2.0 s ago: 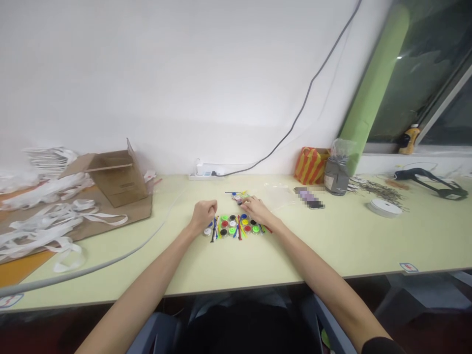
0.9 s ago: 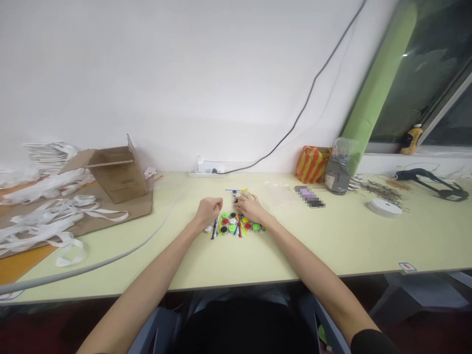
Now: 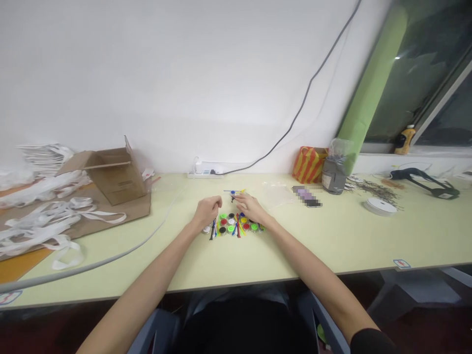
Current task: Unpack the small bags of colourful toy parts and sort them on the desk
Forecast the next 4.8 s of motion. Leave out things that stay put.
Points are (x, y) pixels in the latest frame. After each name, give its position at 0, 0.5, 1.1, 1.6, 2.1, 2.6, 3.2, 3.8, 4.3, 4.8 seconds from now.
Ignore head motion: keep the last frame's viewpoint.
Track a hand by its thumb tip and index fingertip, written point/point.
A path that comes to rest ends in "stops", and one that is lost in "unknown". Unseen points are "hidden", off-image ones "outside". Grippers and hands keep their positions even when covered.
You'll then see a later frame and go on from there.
black plastic disc: (233, 200) (228, 201) (225, 203) (228, 203) (229, 202) (230, 205) (213, 207) (198, 209) (200, 213) (201, 215)
black plastic stick: (235, 198) (228, 196) (228, 203) (231, 200) (233, 200) (235, 201) (248, 198) (246, 202) (246, 203) (248, 208)
left hand: (215, 205)/(222, 207) (230, 205)/(230, 199) (230, 205)/(226, 202) (231, 207)/(232, 200) (232, 207)/(236, 200) (233, 208)/(232, 209) (216, 198)/(216, 197) (202, 212)/(201, 210) (205, 216)/(203, 214) (208, 213)/(205, 214)
right hand: (237, 205)/(232, 201) (237, 200)/(231, 197) (231, 207)/(230, 202) (233, 204)/(233, 202) (235, 202)/(235, 204) (233, 202)/(236, 206) (246, 192)/(250, 200) (244, 194)/(247, 201) (243, 195)/(245, 203) (243, 196)/(243, 204)

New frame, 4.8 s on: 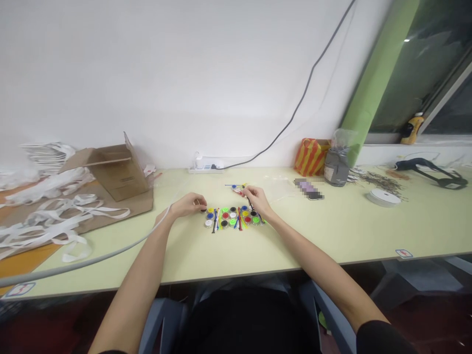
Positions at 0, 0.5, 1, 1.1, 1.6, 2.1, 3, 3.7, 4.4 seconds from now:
black plastic stick: (249, 202) (239, 202) (228, 202) (227, 200) (194, 212) stops
left hand: (210, 207)/(207, 209) (212, 192)/(211, 199) (230, 203)/(226, 211) (225, 201)/(221, 208) (196, 208)/(188, 210) (196, 213)/(193, 213) stops
right hand: (244, 190)/(244, 198) (241, 191)/(240, 198) (235, 201)/(232, 200) (236, 198)/(232, 193) (243, 191)/(241, 192) stops

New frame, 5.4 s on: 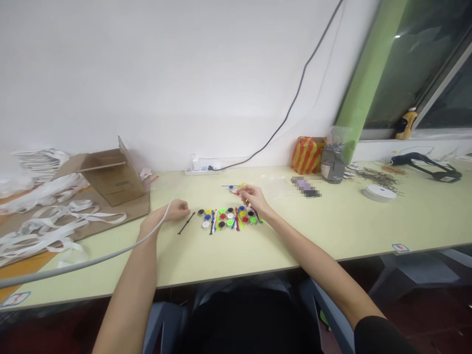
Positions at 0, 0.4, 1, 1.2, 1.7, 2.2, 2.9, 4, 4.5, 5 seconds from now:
red plastic disc: hidden hidden hidden hidden hidden (238, 193) (238, 193) (222, 194) (223, 201) (225, 200)
red plastic stick: (232, 192) (232, 192) (232, 192) (232, 192) (232, 192) (232, 192) (232, 192) (219, 189) (229, 197) (230, 197)
right hand: (240, 192)/(238, 193) (241, 192)/(239, 192) (241, 194)/(238, 194) (241, 194)/(238, 194) (241, 194)/(238, 194) (250, 190)/(244, 187) (247, 194)/(246, 201) (227, 203)/(225, 202) (228, 201)/(228, 198) (229, 199)/(230, 201)

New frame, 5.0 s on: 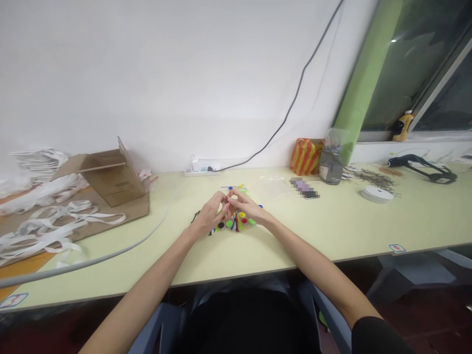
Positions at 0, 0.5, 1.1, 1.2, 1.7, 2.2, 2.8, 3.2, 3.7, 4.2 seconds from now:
red plastic disc: (225, 202) (199, 194) (198, 217) stops
red plastic stick: (229, 199) (239, 199) (247, 196) (248, 197) (248, 196) (248, 197) (249, 200) (226, 207) (186, 202) (190, 219)
left hand: (228, 205)/(229, 206) (210, 196)/(206, 195) (200, 220)/(201, 217) (201, 221)/(201, 219) (203, 223)/(200, 220) (203, 221)/(200, 219) (205, 206)/(200, 210) (226, 210)/(224, 217) (186, 211)/(181, 213) (191, 216)/(185, 218)
right hand: (229, 200)/(229, 203) (238, 189)/(243, 197) (244, 186)/(248, 194) (245, 186)/(249, 193) (245, 186)/(250, 193) (245, 188)/(248, 194) (241, 190)/(241, 197) (228, 204)/(228, 205) (237, 196)/(235, 196) (238, 194)/(236, 195)

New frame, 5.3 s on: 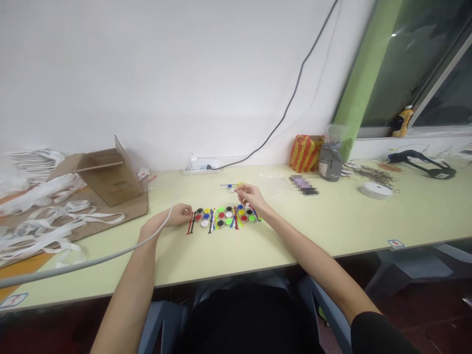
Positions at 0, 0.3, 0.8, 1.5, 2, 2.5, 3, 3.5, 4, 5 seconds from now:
blue plastic disc: (229, 186) (229, 186) (229, 186) (217, 184) (222, 200) (212, 197) (195, 191) (182, 212) (187, 210) (197, 223)
blue plastic stick: (226, 185) (226, 185) (226, 185) (217, 182) (223, 198) (223, 197) (269, 179) (281, 179) (276, 182) (276, 181)
left hand: (197, 219)/(189, 220) (196, 216)/(191, 217) (202, 201)/(204, 201) (212, 198)/(211, 189) (223, 204)/(223, 205) (217, 200)/(215, 199) (201, 194)/(198, 190) (187, 217)/(185, 215) (192, 213)/(190, 211) (198, 229)/(199, 224)
right hand: (237, 193)/(236, 193) (237, 193)/(236, 194) (236, 183)/(231, 179) (217, 182)/(216, 184) (221, 201)/(225, 204) (222, 202)/(225, 203) (269, 173)/(270, 177) (281, 175)/(283, 178) (275, 176)/(278, 180) (275, 177)/(277, 179)

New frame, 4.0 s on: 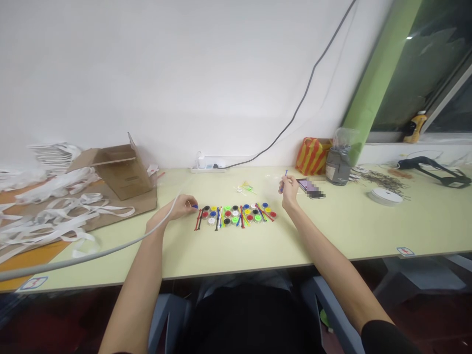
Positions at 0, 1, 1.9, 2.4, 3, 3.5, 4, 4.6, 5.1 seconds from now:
blue plastic disc: (195, 206) (204, 219) (203, 220) (203, 221) (203, 221) (203, 221) (203, 221) (203, 221) hidden
blue plastic stick: (283, 182) (283, 181) (236, 203) (198, 199) (191, 218) (193, 220) (193, 221) (192, 225) hidden
white plastic stick with disc: (240, 189) (240, 189) (240, 189) (240, 189) (240, 189) (240, 189) (240, 189) (236, 189) (226, 194)
left hand: (199, 209)/(198, 207) (205, 225)/(206, 220) (231, 209)/(230, 213) (197, 207)/(191, 208) (197, 216)/(190, 217) (198, 217)/(191, 219) (198, 216)/(190, 219) (208, 194)/(207, 199) (226, 199)/(228, 194)
right hand: (283, 177)/(285, 180) (282, 178)/(284, 180) (238, 205)/(236, 206) (245, 193)/(243, 194) (249, 190)/(248, 192) (250, 190)/(248, 191) (253, 188)/(250, 189) (237, 191)/(235, 187) (228, 194)/(227, 195)

